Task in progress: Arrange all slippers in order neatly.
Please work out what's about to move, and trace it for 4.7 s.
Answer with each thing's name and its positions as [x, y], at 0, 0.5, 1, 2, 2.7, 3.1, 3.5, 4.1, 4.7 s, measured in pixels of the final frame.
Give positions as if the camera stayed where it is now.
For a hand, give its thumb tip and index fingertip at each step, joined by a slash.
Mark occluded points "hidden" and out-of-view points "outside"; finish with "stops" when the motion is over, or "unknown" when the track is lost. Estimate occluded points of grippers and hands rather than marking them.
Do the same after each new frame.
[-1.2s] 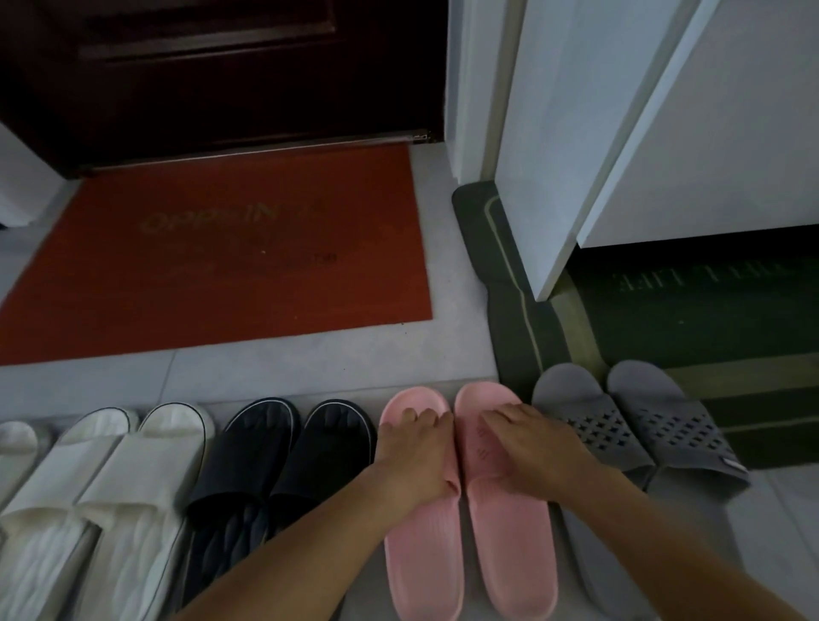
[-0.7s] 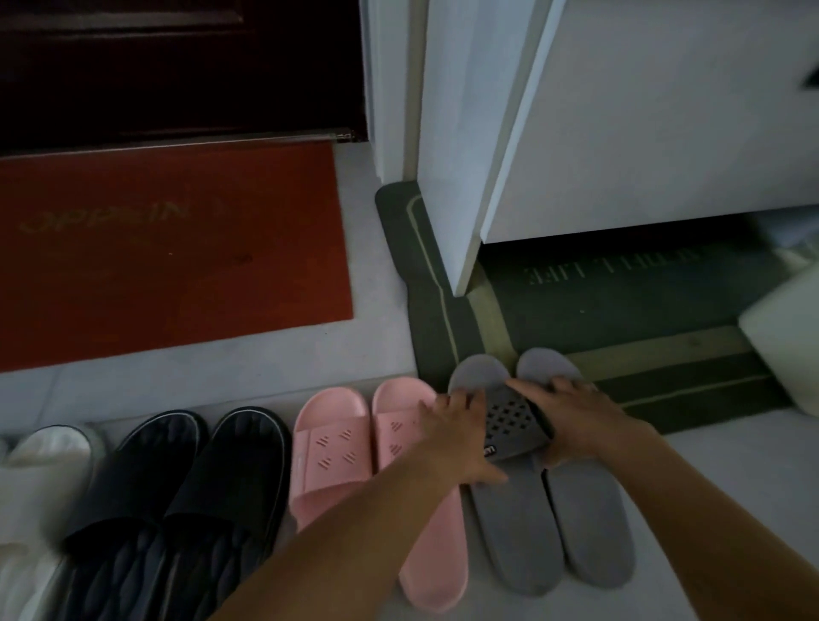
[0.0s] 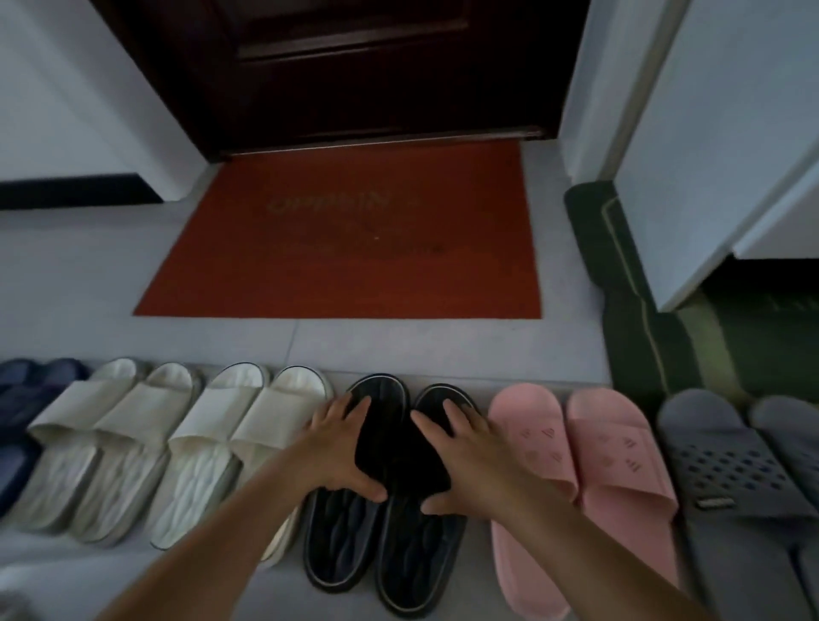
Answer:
black slipper: [356, 480] [361, 489] [353, 463] [353, 463] [353, 463] [353, 463] hidden hidden hidden
black slipper: [426, 497] [435, 497] [430, 480] [430, 480] [430, 480] hidden hidden hidden hidden
navy blue slipper: [10, 384] [10, 384] [10, 384] [10, 384] [10, 384] [10, 384] outside outside outside
navy blue slipper: [26, 423] [26, 423] [26, 423] [26, 423] [26, 423] [26, 423] [47, 438] [28, 437] [13, 442]
left hand: [383, 496]/[368, 390] [389, 474]/[375, 405] [293, 466]/[295, 378] [210, 463]/[231, 392] [117, 449]/[122, 385] [65, 410]/[33, 366] outside outside outside
right hand: [425, 501]/[416, 402] [454, 482]/[415, 406] [416, 507]/[402, 405] [250, 470]/[268, 382] [163, 453]/[147, 390] [155, 462]/[137, 391] [152, 464]/[132, 388] [11, 473]/[2, 410] [23, 449]/[4, 411]

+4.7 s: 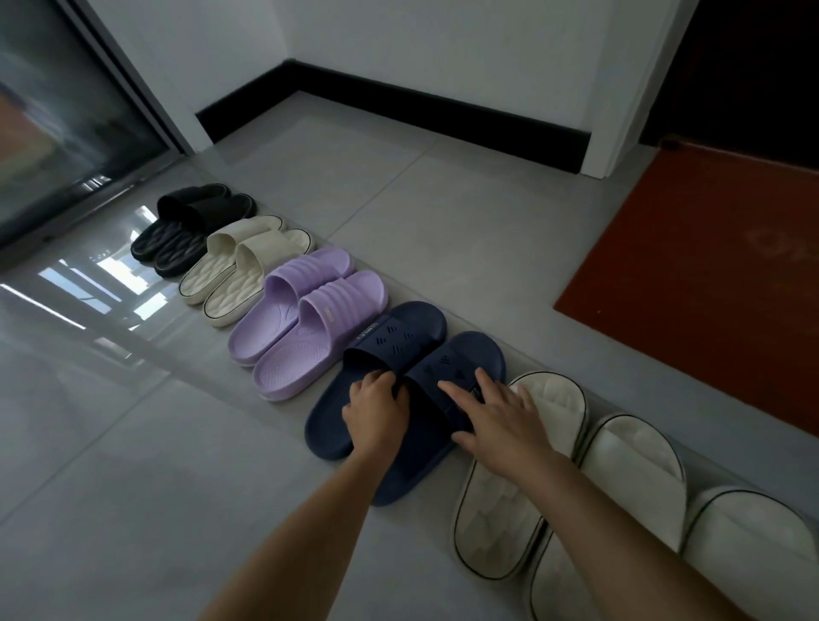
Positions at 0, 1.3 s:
left hand: [402, 382]/[395, 395] [370, 374]/[323, 338]
right hand: [450, 428]/[442, 372] [504, 471]/[514, 389]

